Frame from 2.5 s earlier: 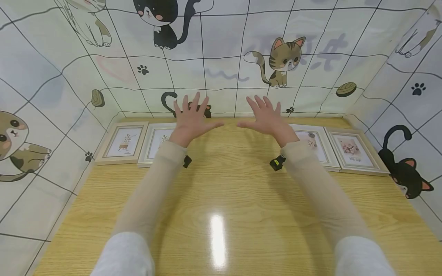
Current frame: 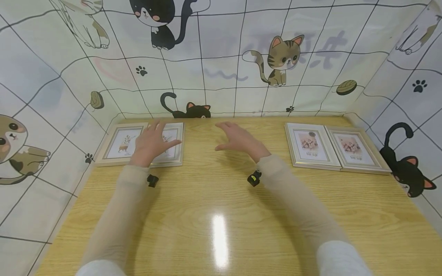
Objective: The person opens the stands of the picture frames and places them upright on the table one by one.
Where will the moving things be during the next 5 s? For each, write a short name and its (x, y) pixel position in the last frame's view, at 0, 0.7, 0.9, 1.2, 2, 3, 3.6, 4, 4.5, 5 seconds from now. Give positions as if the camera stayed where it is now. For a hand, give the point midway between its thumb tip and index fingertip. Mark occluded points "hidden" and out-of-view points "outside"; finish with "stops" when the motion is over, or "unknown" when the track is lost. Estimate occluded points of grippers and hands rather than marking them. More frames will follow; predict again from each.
left hand: (175, 131) (161, 137) (160, 140) (154, 145) (141, 160) (149, 161) (152, 159) stops
right hand: (218, 136) (206, 142) (202, 144) (195, 147) (187, 153) (191, 151) stops

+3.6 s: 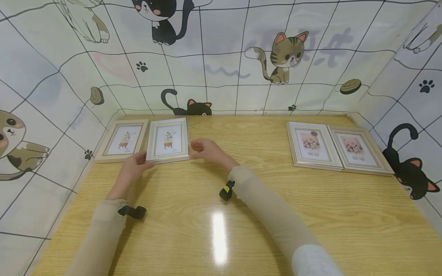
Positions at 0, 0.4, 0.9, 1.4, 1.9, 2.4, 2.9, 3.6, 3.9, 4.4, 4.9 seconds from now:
white picture frame with plant print: (168, 140) (171, 139) (171, 139) (171, 139) (172, 139) (173, 139) (173, 138) (175, 135) (177, 132) (182, 126) (185, 126)
left hand: (152, 157) (153, 156) (152, 155) (152, 155) (153, 155) (154, 155) (155, 155) (156, 155) (160, 153) (166, 149) (174, 152)
right hand: (193, 150) (194, 150) (194, 149) (195, 149) (195, 149) (196, 146) (198, 144) (200, 146) (202, 145) (209, 140) (213, 138)

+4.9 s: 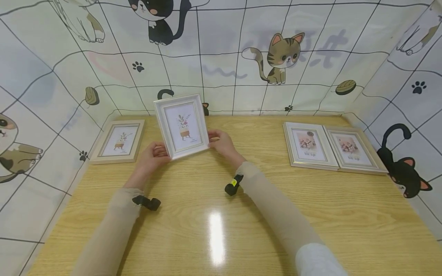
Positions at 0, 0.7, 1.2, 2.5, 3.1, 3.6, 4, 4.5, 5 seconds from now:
white picture frame with plant print: (182, 126) (187, 127) (192, 127) (195, 126) (196, 126) (197, 126) (199, 127) (201, 128) (204, 128)
left hand: (171, 152) (178, 152) (183, 153) (189, 154) (191, 155) (192, 155) (192, 156) (194, 157) (196, 156)
right hand: (211, 139) (214, 137) (218, 136) (207, 121) (183, 123) (181, 124) (183, 126) (188, 126) (193, 128)

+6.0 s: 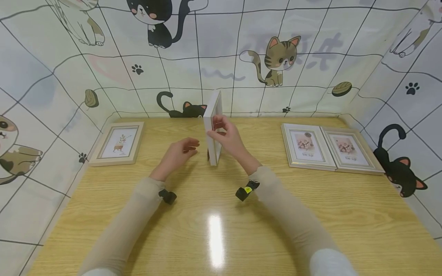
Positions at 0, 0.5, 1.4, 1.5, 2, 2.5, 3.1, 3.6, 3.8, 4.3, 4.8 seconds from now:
left hand: (200, 146) (210, 143) (219, 141) (220, 141) (221, 141) (220, 141) (217, 140) (213, 140) stops
right hand: (212, 126) (219, 128) (224, 131) stops

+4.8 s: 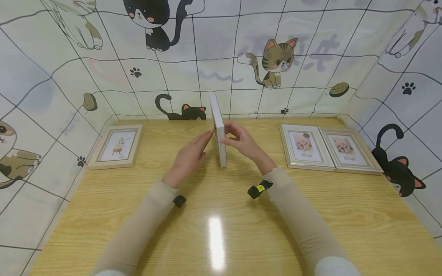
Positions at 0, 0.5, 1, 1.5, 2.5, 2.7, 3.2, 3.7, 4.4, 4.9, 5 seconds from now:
left hand: (210, 142) (213, 147) (220, 154) (224, 156) stops
right hand: (222, 134) (224, 133) (223, 134) (224, 133) (224, 133) (224, 133) (226, 132) (232, 121) (226, 125) stops

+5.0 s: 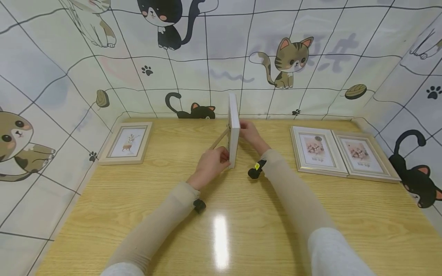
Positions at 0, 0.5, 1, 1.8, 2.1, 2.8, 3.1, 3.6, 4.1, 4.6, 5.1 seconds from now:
white picture frame with plant print: (233, 129) (238, 120) (239, 109) (243, 112) stops
left hand: (232, 160) (225, 146) (221, 132) (232, 128) (232, 129) (225, 128) (220, 127) (208, 127) (195, 128) (170, 132) (142, 138)
right hand: (236, 127) (246, 119) (257, 117) (263, 121) (263, 122) (267, 120) (268, 118) (258, 120) (240, 125) (223, 132) (208, 139)

